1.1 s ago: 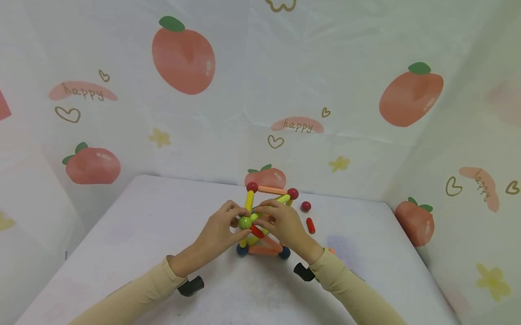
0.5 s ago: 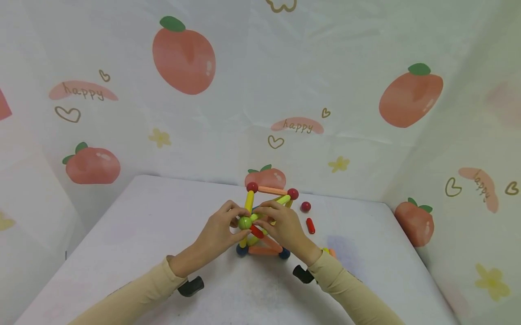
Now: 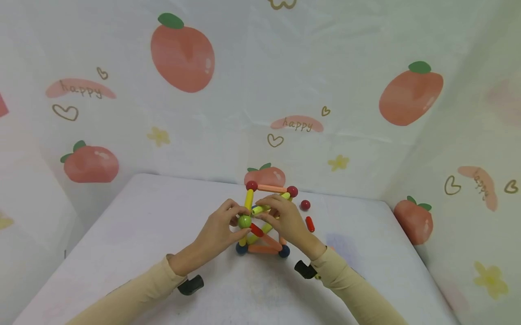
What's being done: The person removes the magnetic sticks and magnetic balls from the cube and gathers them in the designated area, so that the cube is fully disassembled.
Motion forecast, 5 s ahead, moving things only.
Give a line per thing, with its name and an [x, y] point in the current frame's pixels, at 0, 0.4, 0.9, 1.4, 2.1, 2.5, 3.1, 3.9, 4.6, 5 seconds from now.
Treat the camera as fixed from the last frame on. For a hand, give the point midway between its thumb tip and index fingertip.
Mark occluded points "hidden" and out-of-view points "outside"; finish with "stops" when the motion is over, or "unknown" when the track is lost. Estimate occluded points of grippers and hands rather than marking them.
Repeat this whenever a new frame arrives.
long lime green magnetic stick: [260, 209] [270, 204] [279, 215] [320, 232] [344, 257] [343, 260] [342, 262] stops
right hand: [253, 213] [262, 207] [272, 207] [311, 220] [336, 245] [336, 248] [333, 250] [333, 251] [323, 223] [284, 203]

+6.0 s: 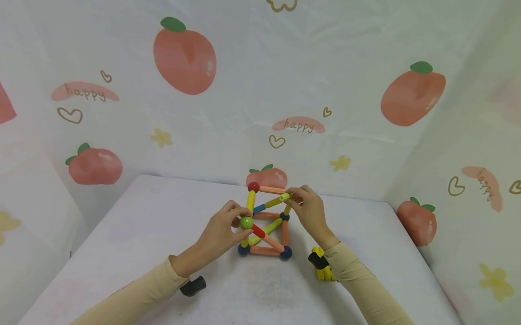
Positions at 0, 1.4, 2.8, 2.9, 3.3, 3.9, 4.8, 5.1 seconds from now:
short lime green magnetic stick: [285, 197] [313, 196] [319, 225] stops
right hand: [283, 198] [306, 195] [315, 218] [314, 219] [313, 220] stops

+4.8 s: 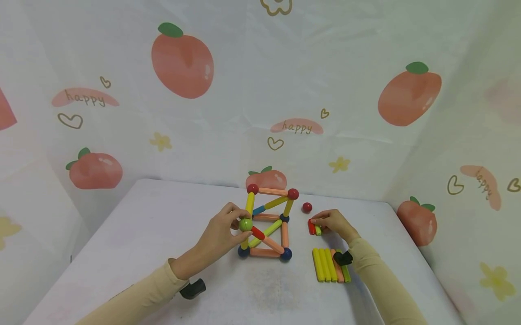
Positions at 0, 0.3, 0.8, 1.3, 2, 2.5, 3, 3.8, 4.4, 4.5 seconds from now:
short red magnetic stick: [257, 234] [257, 234] [257, 234] [257, 234] [255, 231] [258, 227] [260, 221] [275, 217] [317, 213] [321, 215]
right hand: [310, 223] [310, 223] [313, 215] [284, 210] [248, 232] [249, 229] [253, 225] [271, 215] [312, 210] [317, 213]

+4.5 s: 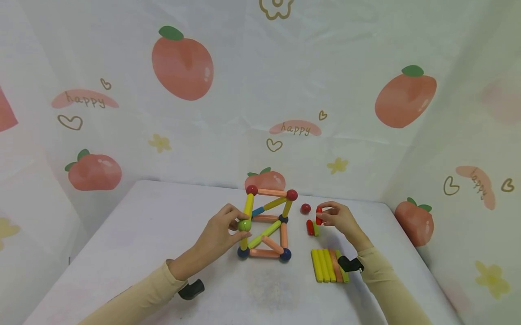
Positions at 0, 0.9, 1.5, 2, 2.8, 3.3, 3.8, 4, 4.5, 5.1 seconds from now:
short red magnetic stick: [319, 216] [322, 227] stops
long peach magnetic stick: [273, 245] [273, 245] [273, 245] [273, 245] [273, 245] [273, 238] [277, 237] [283, 229] [309, 229] [311, 258]
right hand: [315, 213] [318, 225] [317, 225] [318, 226] [279, 238] [269, 244] [272, 240] [278, 229] [305, 223] [306, 250]

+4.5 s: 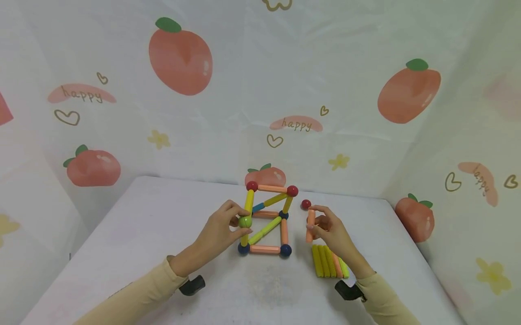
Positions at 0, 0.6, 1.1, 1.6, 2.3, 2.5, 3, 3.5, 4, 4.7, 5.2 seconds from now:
magnetic stick cube frame: [266, 221] [266, 222] [266, 222] [266, 222] [266, 222] [266, 222] [266, 222] [266, 221] [266, 221] [253, 221] [253, 226]
long peach magnetic stick: [310, 227] [312, 255] [313, 258] [315, 262] [317, 261] stops
green magnetic ball: [245, 221] [245, 222] [245, 222] [245, 222] [245, 222] [245, 222] [245, 221] [245, 222] [246, 223] [267, 228] [281, 219]
long yellow magnetic stick: [249, 201] [249, 201] [249, 201] [249, 201] [249, 201] [249, 201] [249, 201] [249, 201] [249, 203] [251, 212] [257, 219]
right hand: [306, 220] [306, 247] [306, 249] [306, 252] [310, 252] [310, 251] [283, 227] [240, 223] [240, 223] [260, 228] [272, 221]

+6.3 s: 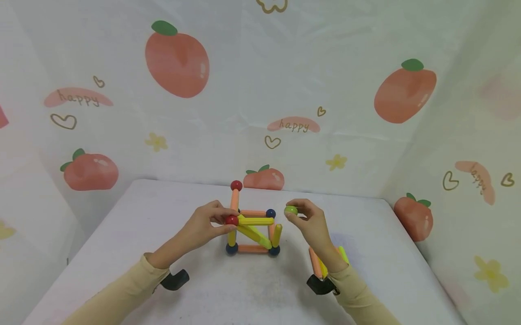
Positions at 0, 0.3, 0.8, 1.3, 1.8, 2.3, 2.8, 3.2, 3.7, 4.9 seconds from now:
green magnetic ball: [291, 211] [309, 196] [315, 201] [314, 205] stops
long yellow magnetic stick: [256, 221] [256, 221] [256, 221] [256, 221] [256, 221] [256, 221] [256, 221] [254, 220] [247, 221] [306, 240]
right hand: [285, 210] [304, 196] [312, 201] [312, 204] [312, 205] [314, 204] [294, 192] [251, 218] [238, 223] [302, 227]

